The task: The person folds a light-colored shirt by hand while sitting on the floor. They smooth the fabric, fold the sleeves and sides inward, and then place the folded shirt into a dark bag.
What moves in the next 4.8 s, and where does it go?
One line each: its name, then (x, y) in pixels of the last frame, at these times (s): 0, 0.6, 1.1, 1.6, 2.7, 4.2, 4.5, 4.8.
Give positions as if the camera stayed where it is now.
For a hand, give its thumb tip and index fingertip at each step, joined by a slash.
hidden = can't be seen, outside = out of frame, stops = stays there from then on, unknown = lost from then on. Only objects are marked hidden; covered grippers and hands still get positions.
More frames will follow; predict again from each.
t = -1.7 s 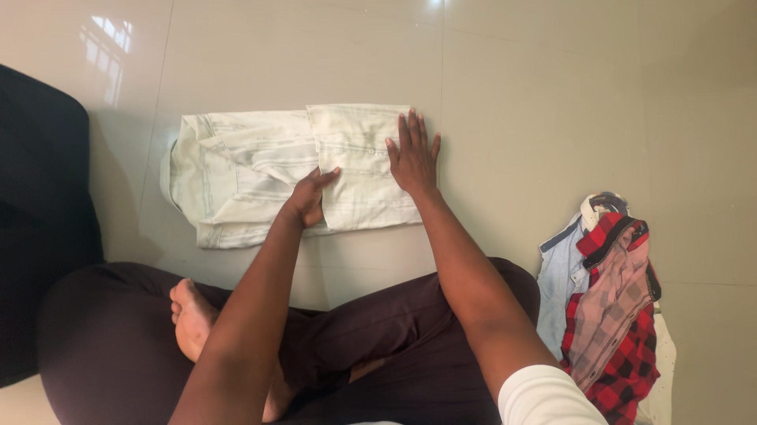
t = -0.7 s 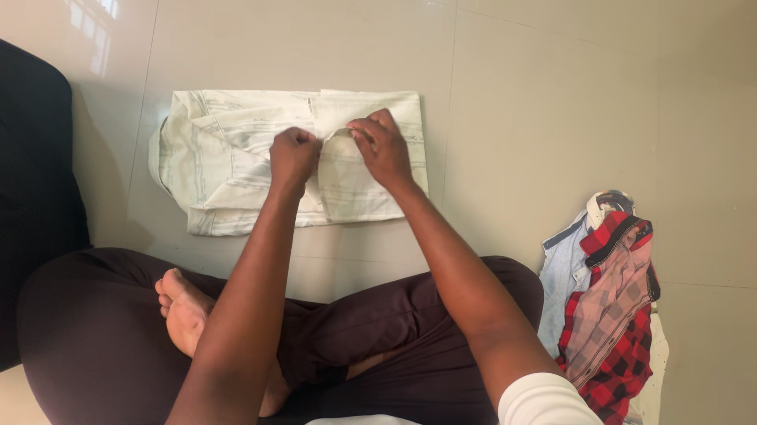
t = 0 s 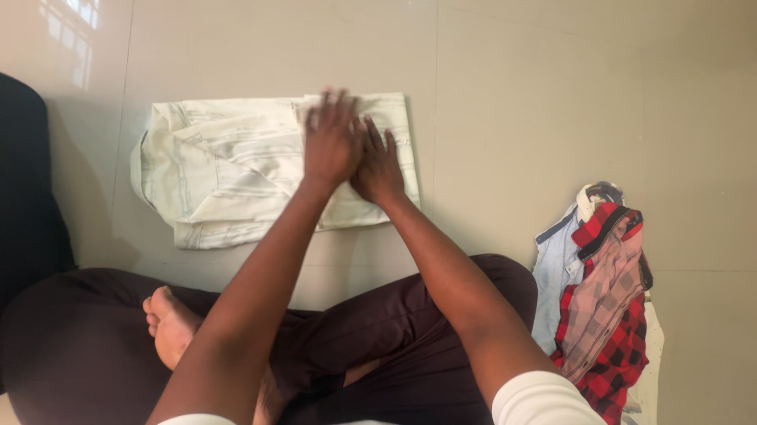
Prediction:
cream striped collared shirt: (279, 169) (291, 179) (291, 179) (291, 179) (292, 179) (297, 175) (297, 175) (300, 169)
left hand: (354, 126)/(345, 99) (354, 158)/(342, 125) (352, 160)/(339, 127) (395, 148)/(375, 119) (335, 156)/(312, 170) (374, 188)/(361, 152) (365, 193)/(346, 152) (364, 192)/(342, 148)
right hand: (344, 161)/(348, 126) (350, 164)/(350, 132) (380, 137)/(395, 112) (376, 148)/(388, 118) (436, 105)/(430, 94) (376, 173)/(384, 142) (382, 169)/(387, 142) (418, 141)/(432, 139)

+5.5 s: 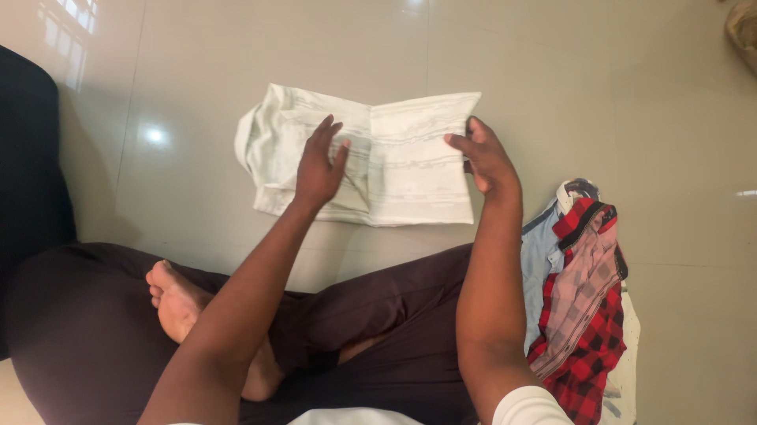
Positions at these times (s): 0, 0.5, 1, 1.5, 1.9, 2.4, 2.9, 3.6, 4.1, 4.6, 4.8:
cream striped collared shirt: (361, 159) (320, 153) (319, 154) (313, 162) (333, 128) (342, 162) (335, 158) (335, 175) stops
left hand: (346, 146)/(335, 124) (253, 128)/(290, 111) (299, 136)/(293, 130) (284, 150)/(283, 130) (293, 116)/(308, 115) (259, 105)/(290, 119) (274, 121)/(260, 114) (283, 160)/(266, 149) (266, 118)/(256, 117) (277, 160)/(263, 161) (272, 168)/(262, 165)
right hand: (444, 139)/(447, 124) (344, 133)/(347, 124) (333, 161)/(337, 133) (358, 143)/(376, 130) (368, 155)/(354, 135) (333, 224)/(320, 212) (390, 133)/(396, 129) (394, 160)/(403, 161) (385, 135)/(391, 132) (385, 174)/(396, 168) (390, 182)/(395, 177)

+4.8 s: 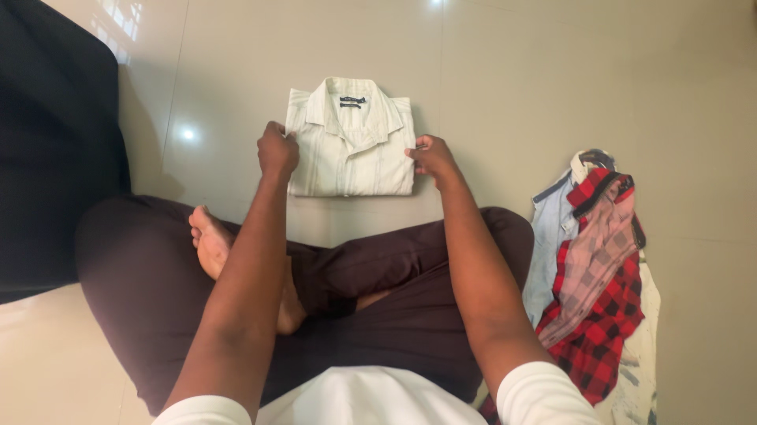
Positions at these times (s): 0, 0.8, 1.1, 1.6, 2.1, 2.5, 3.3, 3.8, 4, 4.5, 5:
cream striped collared shirt: (350, 142) (347, 136) (347, 136) (343, 129) (343, 129) (343, 129) (338, 127) (338, 127) (338, 127) (335, 134) (339, 138)
left hand: (294, 138)/(285, 135) (340, 132)/(299, 106) (328, 116)/(304, 103) (326, 105)/(302, 89) (341, 112)/(331, 104) (342, 119)/(334, 114) (341, 122)/(303, 89) (339, 121)/(299, 86) (333, 123)/(299, 91) (280, 148)/(267, 151) (294, 151)/(265, 157)
right hand: (406, 153)/(410, 149) (372, 135)/(398, 109) (382, 119)/(398, 108) (376, 104)/(379, 105) (359, 125)/(358, 119) (357, 148)/(351, 126) (372, 122)/(389, 93) (363, 126)/(388, 100) (357, 132)/(385, 104) (393, 141)/(394, 133) (392, 148)/(408, 143)

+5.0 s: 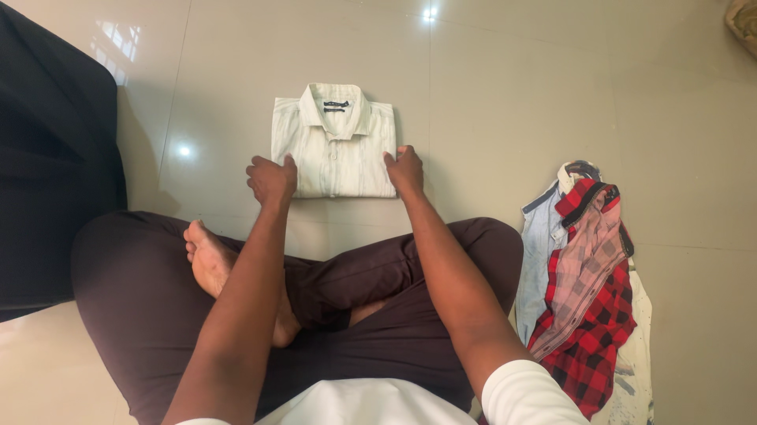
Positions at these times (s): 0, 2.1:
cream striped collared shirt: (334, 145) (361, 146)
large dark bag: (57, 159) (70, 125)
left hand: (290, 158)/(262, 164) outside
right hand: (385, 155)/(401, 150) (368, 157)/(376, 148)

